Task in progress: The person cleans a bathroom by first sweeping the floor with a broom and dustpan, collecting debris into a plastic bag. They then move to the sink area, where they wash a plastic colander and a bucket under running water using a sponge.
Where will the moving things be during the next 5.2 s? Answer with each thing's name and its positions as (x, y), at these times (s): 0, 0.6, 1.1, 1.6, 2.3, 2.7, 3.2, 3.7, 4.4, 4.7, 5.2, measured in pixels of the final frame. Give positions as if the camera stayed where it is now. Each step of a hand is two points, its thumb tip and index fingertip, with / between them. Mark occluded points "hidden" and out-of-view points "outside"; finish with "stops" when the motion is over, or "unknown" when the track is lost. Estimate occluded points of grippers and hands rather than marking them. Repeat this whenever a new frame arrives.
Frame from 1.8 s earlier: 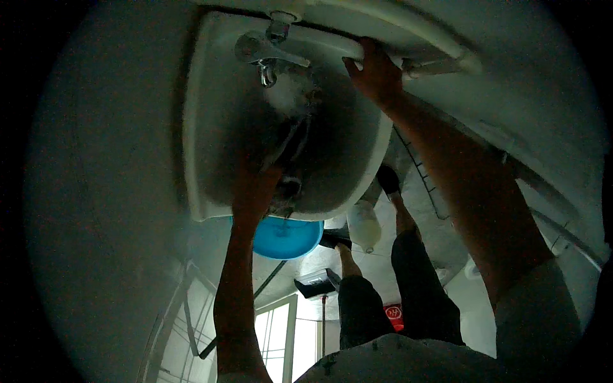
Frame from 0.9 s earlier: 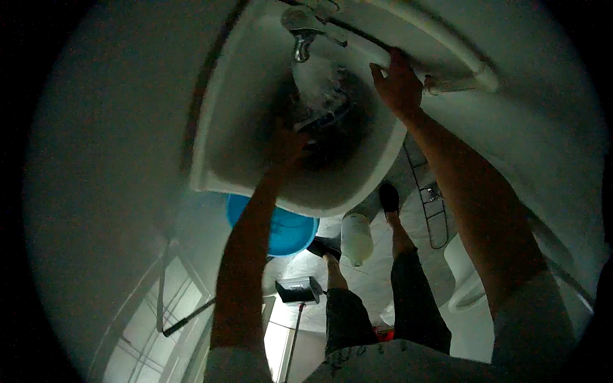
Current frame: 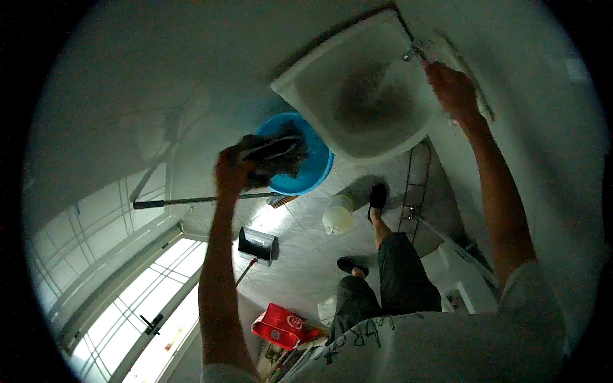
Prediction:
dark gray mop cloth: (273, 156) (290, 162) stops
gray long-handled dustpan: (258, 245) (258, 245) (258, 245) (258, 245) (236, 266) (242, 258) (238, 266) (219, 287) (210, 299) (207, 292) (205, 288)
gray broom with brown bristles: (279, 199) (279, 199) (279, 199) (279, 199) (279, 199) (279, 199) (279, 199) (265, 205) (207, 224) (179, 238) (192, 224)
chrome lever faucet: (414, 54) (414, 54) (414, 54) (414, 54) (414, 54) (406, 107) (355, 146) stops
left hand: (249, 164)/(240, 149) (296, 313)/(295, 310) (234, 338)/(231, 335) (217, 324)/(214, 326) (217, 320)/(217, 319) (226, 322)/(224, 319) (238, 322)/(240, 322) (231, 328)/(231, 327) stops
right hand: (424, 66)/(430, 69) (363, 84)/(361, 77) (338, 271)/(342, 269) (215, 239)/(215, 233) (404, 174)/(404, 168) (406, 115)/(408, 109) (333, 139)/(328, 129) (189, 191)/(192, 198) (207, 255)/(210, 249) (177, 239)/(181, 236) (198, 240)/(206, 239)

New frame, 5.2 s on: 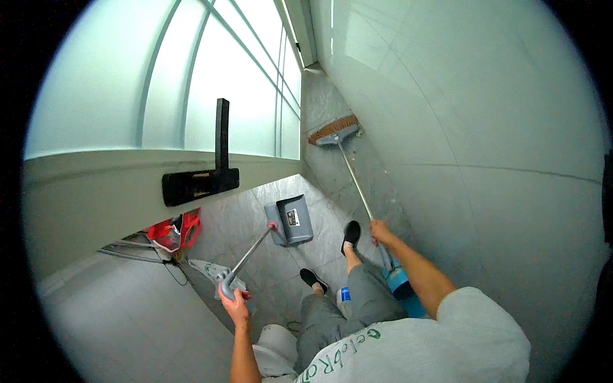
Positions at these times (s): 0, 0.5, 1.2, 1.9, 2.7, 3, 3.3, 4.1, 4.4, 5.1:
gray long-handled dustpan: (289, 221) (285, 230) (277, 242) (278, 246) (285, 245) (290, 248) (290, 248) (286, 251) (289, 250) (295, 256)
gray broom with brown bristles: (334, 132) (326, 137) (339, 155) (342, 158) (355, 166) (361, 162) (339, 185) (310, 212) (349, 177) (342, 198)
left hand: (236, 291)/(223, 280) (238, 294)/(224, 284) (241, 295)/(227, 283) (241, 291)/(226, 280) (212, 277)/(219, 283) (233, 283)/(234, 284) (252, 276)/(254, 279) (249, 275)/(256, 273) (240, 290)/(244, 288) (235, 294)/(237, 295)
right hand: (371, 217)/(369, 229) (377, 244)/(381, 246) (359, 269)/(356, 273) (378, 272)/(381, 270) (389, 287)/(396, 272) (348, 266)/(360, 253) (331, 292)/(341, 281) (320, 321)/(325, 309) (344, 300)/(353, 287) (357, 332)/(365, 319)

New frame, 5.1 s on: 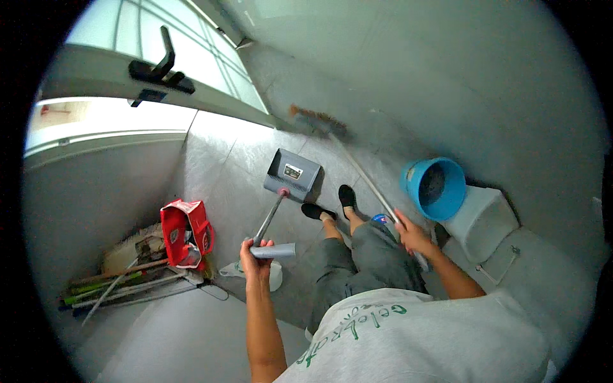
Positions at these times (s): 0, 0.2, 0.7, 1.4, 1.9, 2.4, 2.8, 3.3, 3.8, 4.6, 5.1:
gray long-handled dustpan: (292, 175) (309, 172) (324, 171) (288, 203) (262, 265) (253, 279) (244, 267) (258, 288) (299, 308) (316, 331) (304, 327)
gray broom with brown bristles: (319, 122) (371, 103) (356, 137) (288, 176) (285, 183) (207, 215) (235, 208) (194, 248) (290, 296) (296, 356) (305, 346)
left hand: (248, 240)/(253, 241) (259, 237)/(264, 238) (269, 233)/(273, 235) (265, 282)/(270, 282) (265, 308)/(271, 305) (268, 318)/(273, 314) (269, 305)/(276, 301) (315, 328)/(319, 323) (343, 314)/(342, 309) (351, 322)/(346, 321) (335, 330)/(328, 330)
right hand: (396, 227)/(398, 210) (387, 192)/(397, 175) (413, 233)/(412, 222) (394, 247)/(390, 236) (333, 237)/(334, 222) (293, 229)/(292, 214) (311, 228)/(305, 212) (243, 223)/(238, 212) (297, 261)/(296, 250) (267, 335)/(264, 334) (261, 328)/(263, 331)

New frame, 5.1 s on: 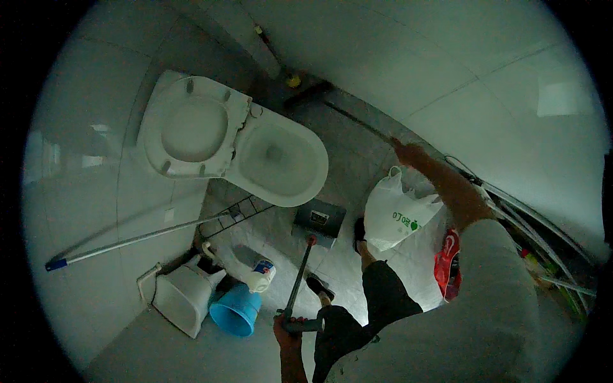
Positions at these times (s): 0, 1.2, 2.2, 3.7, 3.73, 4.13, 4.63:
gray long-handled dustpan: (319, 223) (321, 206) (332, 227) (333, 229) (332, 230) (306, 255) (289, 275)
gray broom with brown bristles: (309, 96) (271, 93) (368, 132) (385, 131) (380, 139) (310, 235) (355, 179)
left hand: (276, 314)/(286, 315) (284, 309)/(291, 307) (279, 302)/(285, 303) (264, 293)/(269, 292) (264, 289)/(270, 288) (258, 283)/(266, 281) (247, 308)/(252, 308)
right hand: (397, 155)/(394, 138) (346, 149)/(341, 137) (396, 239)/(400, 231) (383, 234)/(389, 224) (378, 239)/(385, 227) (364, 323)/(367, 309) (355, 264)/(360, 255)

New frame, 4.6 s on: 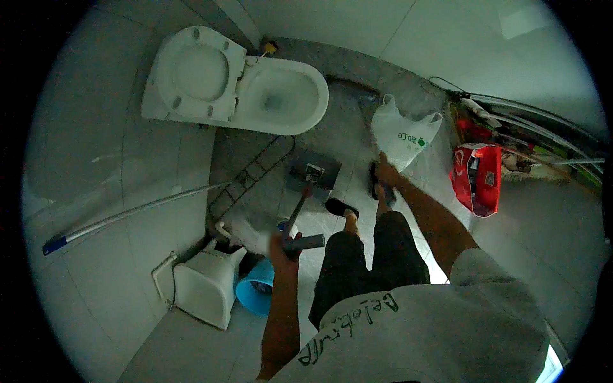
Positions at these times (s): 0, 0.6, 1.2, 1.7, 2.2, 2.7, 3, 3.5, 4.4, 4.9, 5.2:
gray long-handled dustpan: (313, 174) (324, 174) (353, 179) (363, 189) (338, 215) (339, 247) (334, 247) (338, 227) stops
gray broom with brown bristles: (352, 90) (383, 131) (447, 90) (389, 144) (357, 157) (328, 270) (308, 259) (311, 232) (290, 242) (289, 248) (286, 254)
detergent jug with blue label: (285, 228) (285, 228) (285, 228) (285, 228) (285, 228) (285, 228) (285, 228) (285, 228) (286, 284) (302, 307) (296, 305)
white plastic bag with green logo: (403, 135) (413, 131) (437, 127) stops
left hand: (273, 234)/(280, 235) (283, 244)/(290, 244) (335, 263)/(339, 262) (364, 266)/(365, 265) (352, 317)/(357, 313) (348, 330)/(353, 327) (351, 333)/(359, 325) (320, 287)/(323, 284) (285, 293)/(289, 290) (280, 300)/(281, 299) (273, 297)/(275, 297)
right hand: (377, 176)/(380, 166) (442, 228)/(443, 218) (489, 206)/(488, 194) (442, 227)/(438, 214) (449, 218)/(443, 204) (422, 284)/(418, 272) (427, 280)/(416, 269) (405, 249)/(402, 233) (338, 269)/(346, 253) (334, 273)/(343, 259) (326, 281)/(335, 268)

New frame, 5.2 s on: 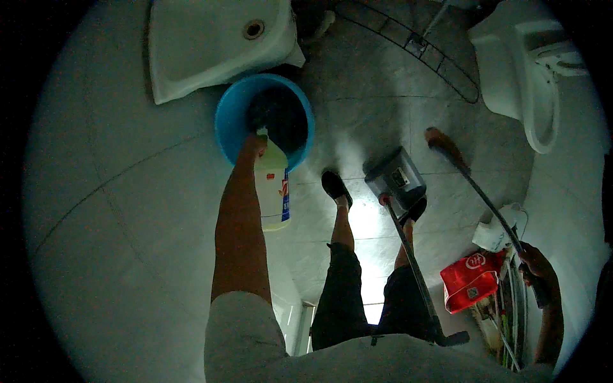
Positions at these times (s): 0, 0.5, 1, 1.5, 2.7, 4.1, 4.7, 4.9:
gray long-handled dustpan: (396, 179) (396, 179) (396, 179) (396, 179) (396, 179) (383, 214) (382, 215) (380, 224)
gray broom with brown bristles: (447, 151) (445, 149) (442, 146) (442, 146) (369, 106) (505, 119) (429, 241) (495, 185)
left hand: (265, 141)/(263, 143) (257, 139)/(253, 146) (267, 146)/(260, 151) (263, 146)/(262, 159) (266, 190)/(264, 189) (372, 341)/(386, 339) (363, 332)/(372, 333) (364, 347)/(367, 347)
right hand: (524, 252)/(521, 247) (523, 249)/(522, 246) (525, 245)/(522, 240) (525, 243)/(523, 237) (479, 255)/(484, 232) (507, 244)/(505, 231) (467, 327)/(474, 313) (490, 283)/(493, 268)

